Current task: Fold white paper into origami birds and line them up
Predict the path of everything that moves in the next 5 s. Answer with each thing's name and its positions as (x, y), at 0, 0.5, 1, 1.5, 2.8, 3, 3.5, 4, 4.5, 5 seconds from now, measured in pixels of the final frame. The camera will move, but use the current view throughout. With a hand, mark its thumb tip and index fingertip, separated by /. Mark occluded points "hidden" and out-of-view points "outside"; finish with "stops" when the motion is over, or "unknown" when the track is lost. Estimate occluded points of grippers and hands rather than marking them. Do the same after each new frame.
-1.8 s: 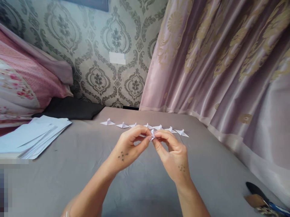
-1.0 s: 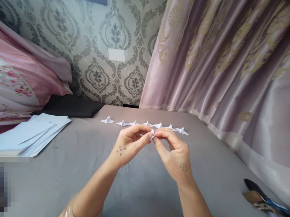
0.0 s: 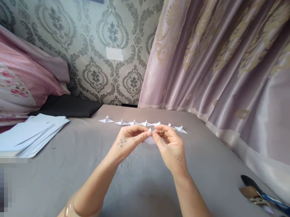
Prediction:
white folded origami paper: (150, 137) (139, 142) (136, 147) (138, 149) (137, 152) (138, 151) stops
left hand: (152, 133)/(150, 134) (143, 133)/(140, 137) (141, 136)/(135, 143) (136, 135)/(131, 141) (132, 163)/(136, 155) (132, 163)/(136, 156) (136, 151)/(139, 150) (136, 153)/(137, 149) (136, 153)/(137, 150) (136, 152)/(136, 152)
right hand: (153, 133)/(154, 129) (139, 139)/(139, 142) (138, 146)/(137, 148) (140, 151)/(141, 153) (143, 152)/(136, 147) (146, 155)/(137, 152) (146, 151)/(143, 150) (144, 155)/(142, 149) (142, 154)/(142, 150) (142, 153)/(142, 151)

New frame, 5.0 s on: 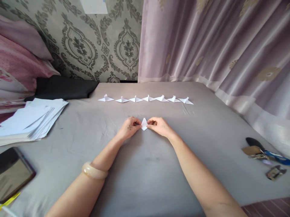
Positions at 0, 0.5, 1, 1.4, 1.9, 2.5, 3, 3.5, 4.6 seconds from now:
left hand: (141, 126)/(141, 126) (141, 125)/(141, 127) (140, 126)/(141, 128) (139, 126)/(141, 129) (143, 126)/(140, 128) (143, 126)/(141, 127) (147, 124)/(145, 122) (141, 124)/(144, 125) (144, 131)/(144, 127)
right hand: (147, 126)/(147, 124) (148, 126)/(147, 126) (149, 126)/(147, 128) (150, 127)/(146, 128) (147, 126)/(150, 131) (148, 126)/(148, 123) (148, 124)/(146, 125) (153, 124)/(147, 125) (150, 132)/(147, 129)

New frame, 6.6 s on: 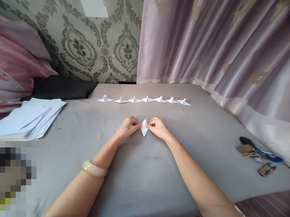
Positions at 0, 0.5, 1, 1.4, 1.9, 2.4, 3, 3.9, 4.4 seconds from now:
white folded origami paper: (145, 128) (144, 128) (144, 128) (144, 126) (145, 128) (146, 131) (145, 122) (145, 119) (148, 120)
left hand: (143, 125)/(139, 129) (141, 126)/(140, 129) (141, 126)/(144, 127) (140, 135)/(144, 133) (143, 126)/(142, 124) (145, 128)/(144, 126) (146, 122)/(146, 124) (146, 121)/(147, 121) (148, 123)/(149, 122)
right hand: (147, 126)/(148, 130) (147, 126)/(149, 130) (147, 126)/(146, 126) (151, 133)/(144, 129) (149, 129)/(148, 132) (148, 126)/(149, 128) (148, 121)/(147, 120) (150, 122)/(150, 121) (149, 122)/(147, 122)

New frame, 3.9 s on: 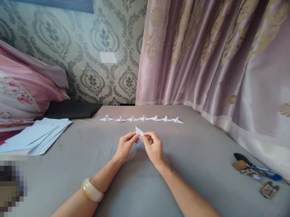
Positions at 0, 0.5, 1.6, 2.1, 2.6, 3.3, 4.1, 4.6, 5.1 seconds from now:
white folded origami paper: (140, 134) (142, 135) (143, 138) (144, 138) (144, 139) (143, 140) stops
left hand: (141, 135)/(142, 135) (143, 137)/(144, 137) (142, 138)/(143, 137) (143, 140)/(144, 137) (144, 140)/(145, 138) (143, 137)/(142, 139) stops

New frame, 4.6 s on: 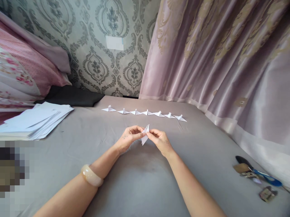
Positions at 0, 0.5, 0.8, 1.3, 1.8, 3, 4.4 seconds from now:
right hand: (147, 133)/(145, 134) (147, 133)/(146, 134) (144, 134)/(144, 140) (141, 137)/(143, 139) (145, 133)/(147, 136) (148, 131)/(150, 127) (148, 134)/(146, 137)

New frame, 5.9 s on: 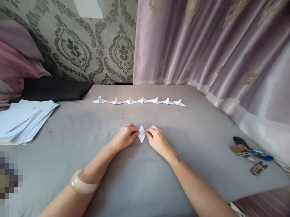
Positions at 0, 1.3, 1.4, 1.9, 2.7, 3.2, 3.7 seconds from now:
left hand: (139, 132)/(139, 136) (138, 132)/(138, 132) (137, 132)/(141, 133) (138, 141)/(142, 138) (143, 136)/(141, 133) (141, 124)/(142, 127) (144, 133)/(143, 136)
right hand: (146, 132)/(144, 135) (145, 132)/(145, 132) (146, 133)/(143, 133) (149, 139)/(143, 136) (148, 138)/(140, 131) (148, 128)/(148, 126) (148, 131)/(149, 129)

